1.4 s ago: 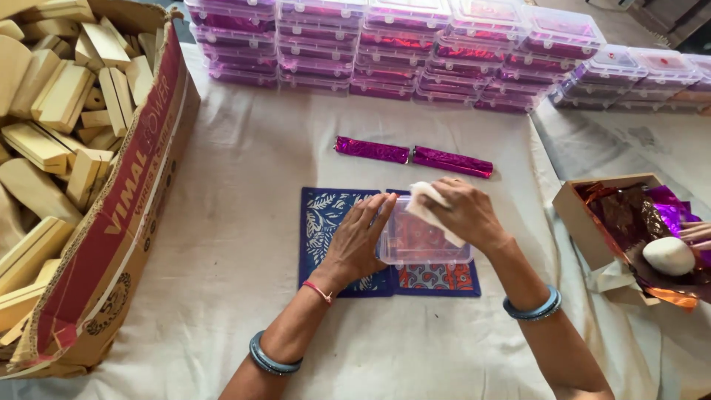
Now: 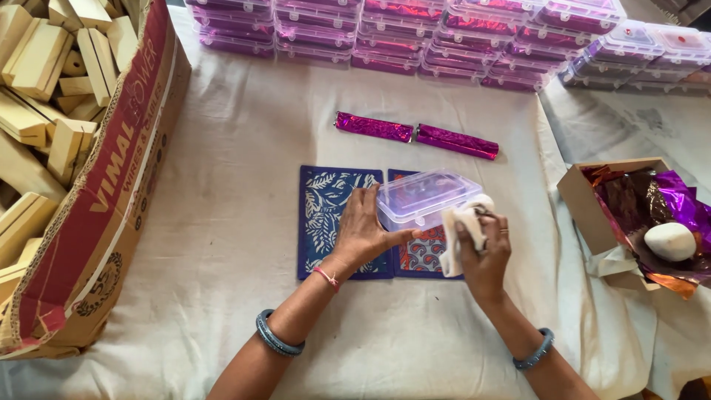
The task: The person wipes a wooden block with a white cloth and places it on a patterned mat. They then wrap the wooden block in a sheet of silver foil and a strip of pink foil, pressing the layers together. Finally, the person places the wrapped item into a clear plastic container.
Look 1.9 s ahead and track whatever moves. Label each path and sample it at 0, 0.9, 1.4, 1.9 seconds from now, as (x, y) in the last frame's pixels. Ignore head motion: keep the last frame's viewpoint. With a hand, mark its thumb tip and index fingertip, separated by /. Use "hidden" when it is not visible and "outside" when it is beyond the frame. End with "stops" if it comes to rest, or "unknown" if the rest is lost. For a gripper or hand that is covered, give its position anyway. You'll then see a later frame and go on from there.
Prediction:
clear plastic container: (428, 199) (425, 207) (424, 212) (416, 218)
white cloth: (464, 231) (536, 240) stops
left hand: (421, 239)/(374, 185) (412, 249)/(375, 178) (401, 256)/(377, 177) (396, 262)/(381, 177)
right hand: (461, 223)/(471, 221) (463, 233)/(473, 199) (459, 230)/(462, 210) (421, 261)/(416, 192)

